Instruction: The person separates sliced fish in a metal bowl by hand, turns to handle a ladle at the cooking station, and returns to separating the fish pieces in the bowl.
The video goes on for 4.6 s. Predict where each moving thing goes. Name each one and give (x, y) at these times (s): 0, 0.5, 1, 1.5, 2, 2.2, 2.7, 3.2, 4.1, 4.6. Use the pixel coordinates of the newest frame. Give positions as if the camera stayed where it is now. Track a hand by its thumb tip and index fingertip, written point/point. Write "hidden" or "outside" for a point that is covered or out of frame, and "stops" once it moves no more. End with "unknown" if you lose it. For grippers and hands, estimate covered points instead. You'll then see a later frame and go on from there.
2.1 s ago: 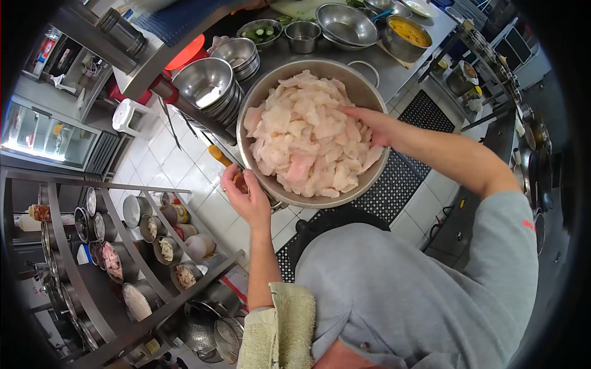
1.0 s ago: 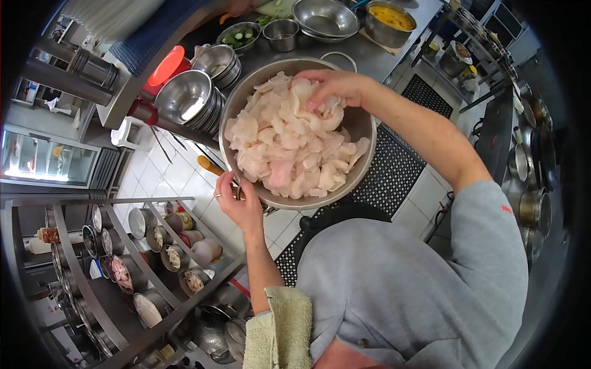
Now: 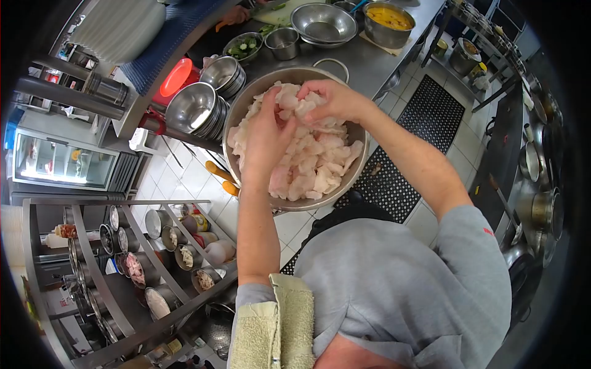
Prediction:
left hand: (293, 118)/(284, 94) (300, 124)/(288, 107) (284, 128)/(279, 119) (296, 151)/(289, 146) (291, 132)/(295, 120) (271, 114)/(271, 101) (240, 115)/(240, 108) (279, 191)/(274, 179) (289, 189)/(286, 179) (287, 187)/(286, 181)
right hand: (308, 120)/(295, 102) (306, 119)/(296, 104) (311, 104)/(299, 98) (326, 111)/(314, 100) (329, 119)/(325, 109) (310, 90)/(303, 79) (256, 97)/(248, 87) (308, 91)/(304, 83) (288, 102)/(292, 97) (283, 108)/(287, 112)

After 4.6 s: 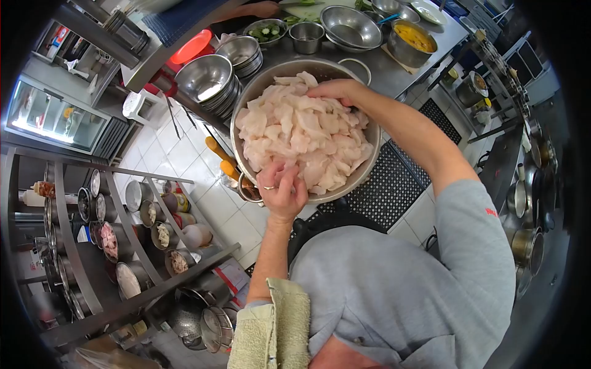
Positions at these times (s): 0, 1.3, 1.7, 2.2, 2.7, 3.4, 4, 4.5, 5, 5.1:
sliced raw fish pieces: (302, 132) (308, 133) (311, 132) (309, 131) (310, 131) (319, 131) (314, 136) stops
left hand: (292, 177)/(294, 170) (291, 130)/(289, 113) (300, 113)/(300, 97) (297, 113)/(293, 102) (297, 113)/(291, 104) (286, 95)/(278, 92) (293, 104)/(292, 85) (298, 86)/(294, 74) (291, 103)/(290, 90) (293, 105)/(293, 94)
right hand: (300, 98)/(300, 103) (322, 111)/(298, 79) (306, 107)/(292, 82) (305, 117)/(296, 99) (310, 108)/(295, 90) (314, 68)/(306, 59) (305, 95)/(297, 86) (324, 142)/(304, 111) (323, 79)/(312, 67) (323, 78)/(310, 67)

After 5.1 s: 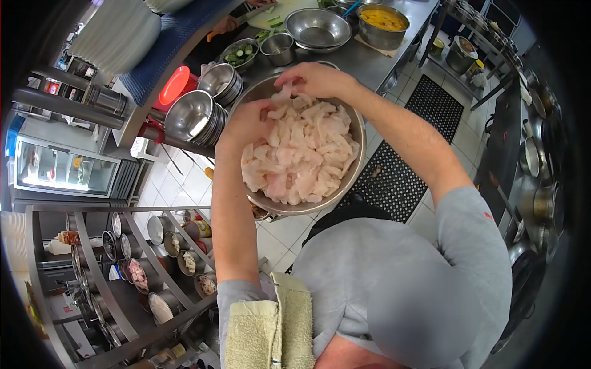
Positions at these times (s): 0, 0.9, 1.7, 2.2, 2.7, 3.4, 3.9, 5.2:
sliced raw fish pieces: (298, 147) (300, 144) (295, 146) (293, 145) (293, 145) (293, 144) (284, 147) (292, 146)
left hand: (271, 124)/(270, 112) (276, 142)/(274, 127) (280, 119)/(277, 105) (279, 118)/(269, 110) (281, 121)/(270, 107) (261, 115)/(254, 104) (239, 157)/(232, 142) (247, 156)/(241, 143)
right hand: (293, 91)/(278, 83) (303, 97)/(291, 85) (292, 111)/(284, 103) (296, 116)/(289, 105) (297, 106)/(286, 100) (283, 93)/(274, 87) (292, 160)/(280, 153) (338, 128)/(325, 117)

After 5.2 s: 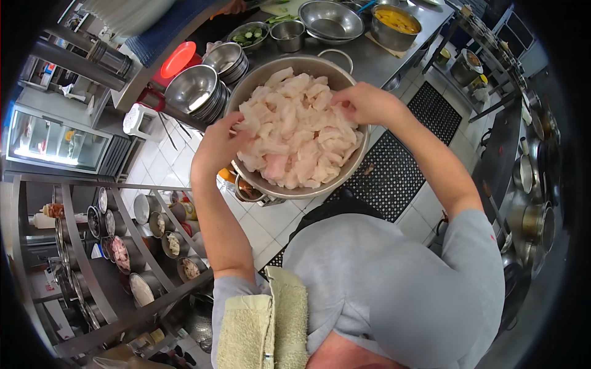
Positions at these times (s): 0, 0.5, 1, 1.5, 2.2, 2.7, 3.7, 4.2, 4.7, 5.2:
sliced raw fish pieces: (296, 128) (301, 129) (295, 129) (292, 130) (291, 131) (286, 136) (290, 133) (288, 133) (289, 134) (283, 130)
left hand: (249, 133)/(244, 119) (247, 124)/(245, 110) (263, 135)/(263, 120) (277, 130)/(274, 116) (262, 155)/(259, 142) (260, 142)/(257, 135) (248, 138)/(248, 124) (295, 125)/(291, 113) (277, 125)/(271, 107) (247, 188)/(245, 169)
right hand: (344, 115)/(332, 104) (335, 94)/(322, 87) (319, 101)/(309, 90) (327, 116)/(313, 109) (313, 171)/(299, 164) (318, 138)/(305, 124) (320, 116)/(311, 103) (308, 128)/(295, 93) (310, 108)/(294, 79) (275, 179)/(266, 172)

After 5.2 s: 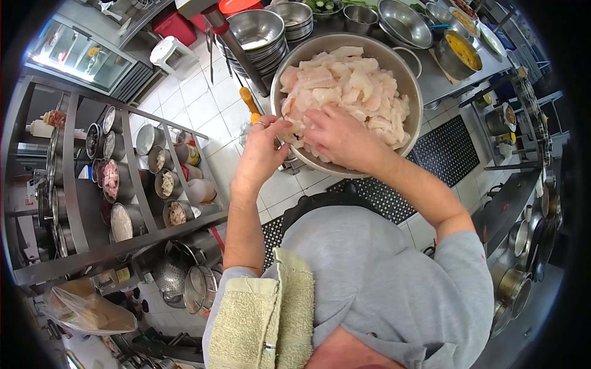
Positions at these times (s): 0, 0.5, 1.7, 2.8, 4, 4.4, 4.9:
sliced raw fish pieces: (344, 101) (343, 106) (358, 104) (341, 109) (353, 107) stops
left hand: (283, 145)/(288, 125) (300, 125)/(296, 110) (343, 103)/(337, 82) (297, 79)/(300, 63) (307, 111)/(302, 92) (312, 108)/(307, 89) (324, 77)/(318, 55)
right hand: (319, 146)/(312, 136) (365, 114)/(359, 105) (364, 101)/(352, 82) (338, 70)/(334, 67) (362, 60)/(354, 45) (356, 88)/(344, 71) (340, 81)/(332, 62)

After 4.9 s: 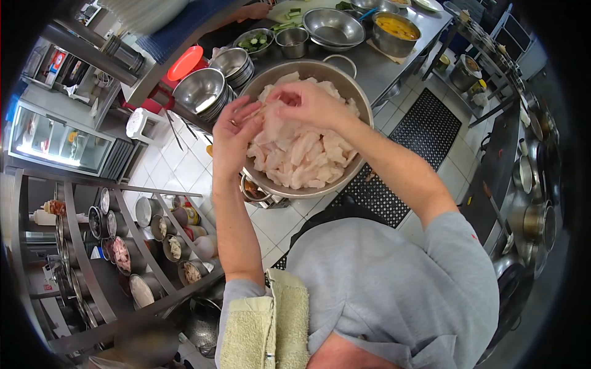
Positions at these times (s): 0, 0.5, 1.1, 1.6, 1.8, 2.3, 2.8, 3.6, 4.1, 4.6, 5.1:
sliced raw fish pieces: (297, 132) (307, 128) (312, 130) (310, 129) (312, 130) (311, 133) (295, 137) (305, 135) (310, 131) (305, 133) (312, 131)
left hand: (261, 118)/(251, 100) (282, 152)/(275, 151) (282, 149)/(254, 128) (277, 149)/(260, 129) (279, 154)/(264, 131) (273, 162)/(272, 145) (262, 135)/(263, 121) (290, 121)/(294, 107) (286, 139)/(279, 133) (273, 124)/(268, 111) (293, 132)/(293, 117)
right hand: (276, 116)/(265, 101) (340, 119)/(339, 97) (342, 136)/(354, 112) (341, 138)/(350, 111) (341, 139)/(350, 112) (345, 140)/(359, 110) (337, 148)/(347, 117) (309, 118)/(303, 106) (319, 91)/(310, 82) (308, 85)/(299, 75) (300, 124)/(291, 116)

